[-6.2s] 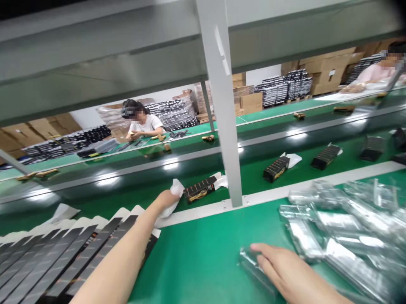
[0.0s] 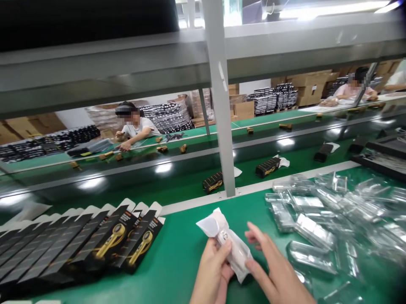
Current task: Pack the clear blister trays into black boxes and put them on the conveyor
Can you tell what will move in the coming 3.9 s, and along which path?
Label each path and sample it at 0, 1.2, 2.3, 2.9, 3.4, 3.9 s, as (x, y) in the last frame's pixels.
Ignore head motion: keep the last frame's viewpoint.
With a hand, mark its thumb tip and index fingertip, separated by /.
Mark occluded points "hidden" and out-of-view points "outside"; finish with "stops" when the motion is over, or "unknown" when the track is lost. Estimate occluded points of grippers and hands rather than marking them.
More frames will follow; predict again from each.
white-wrapped product: (225, 242) (250, 253) (256, 266) (199, 181) (210, 171) (210, 171)
clear blister tray: (233, 250) (253, 248) (252, 260) hidden hidden hidden
black product box: (143, 244) (206, 255) (231, 270) (184, 186) (192, 177) (192, 177)
left hand: (233, 238)/(228, 230) (213, 266)/(203, 242) (238, 296)/(223, 254) (188, 188)/(181, 181) (212, 202)/(209, 194) (215, 219)/(215, 218)
right hand: (246, 261)/(241, 229) (253, 243)/(245, 246) (249, 273)/(244, 259) (342, 278)/(328, 251) unknown

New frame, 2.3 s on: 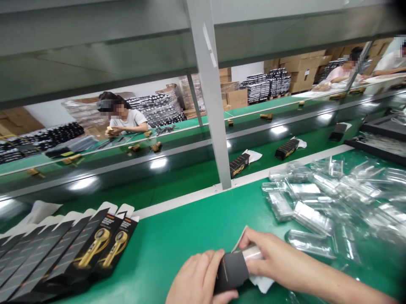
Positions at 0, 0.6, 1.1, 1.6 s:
white-wrapped product: (257, 266) (192, 175) (203, 165) (203, 165)
black product box: (230, 271) (176, 182) (183, 173) (183, 173)
left hand: (238, 298)/(220, 253) (180, 184)/(173, 177) (207, 197)/(204, 189) (211, 215)/(211, 213)
right hand: (249, 270)/(243, 256) (344, 265)/(329, 239) unknown

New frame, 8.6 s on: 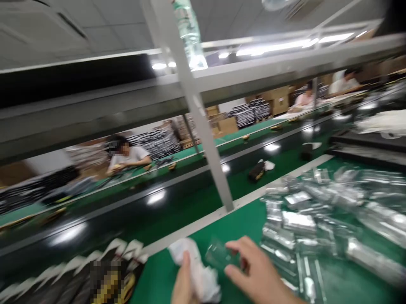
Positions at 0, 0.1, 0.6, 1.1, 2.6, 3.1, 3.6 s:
white-wrapped product: (195, 269) (206, 283) (214, 279) (230, 268) hidden (237, 178) (239, 179)
clear blister tray: (222, 256) (225, 268) (231, 284) (239, 260) hidden hidden hidden
black product box: (131, 279) (131, 279) (131, 279) outside hidden (224, 183) (224, 184)
left hand: (189, 250)/(197, 250) (192, 262)/(210, 250) (225, 276)/(213, 259) (127, 277)/(110, 272) unknown
right hand: (229, 269)/(226, 252) (228, 277)/(226, 268) (236, 297)/(230, 276) (235, 271)/(230, 251) (256, 263)/(247, 247) unknown

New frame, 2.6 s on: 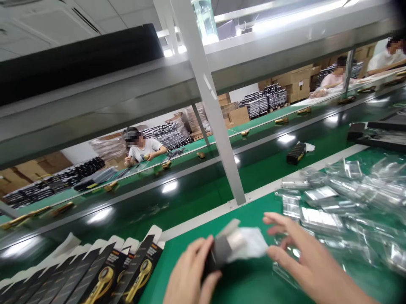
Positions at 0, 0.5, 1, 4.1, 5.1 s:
white-wrapped product: hidden (252, 163) (290, 166) stops
white-wrapped product: hidden hidden hidden (224, 264) (239, 262)
black product box: hidden (237, 172) (271, 167) stops

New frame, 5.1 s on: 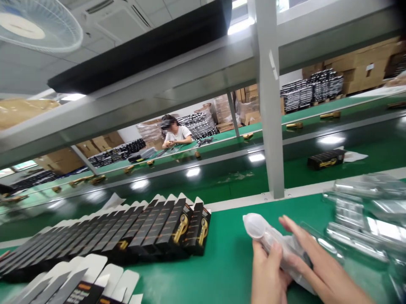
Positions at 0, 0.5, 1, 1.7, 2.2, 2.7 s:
white-wrapped product: (276, 245) (289, 228) (304, 242) (337, 276) (354, 295) (330, 275)
clear blister tray: (284, 248) (298, 232) (312, 245) (344, 274) (351, 292) (324, 269)
black product box: (199, 228) (205, 220) (253, 246) (278, 265) (284, 268) (289, 272)
left hand: (276, 242)/(265, 227) (210, 230)/(206, 214) (254, 263)/(239, 236) (284, 302)/(261, 249) unknown
right hand: (287, 257)/(276, 231) (298, 235)/(290, 223) unknown

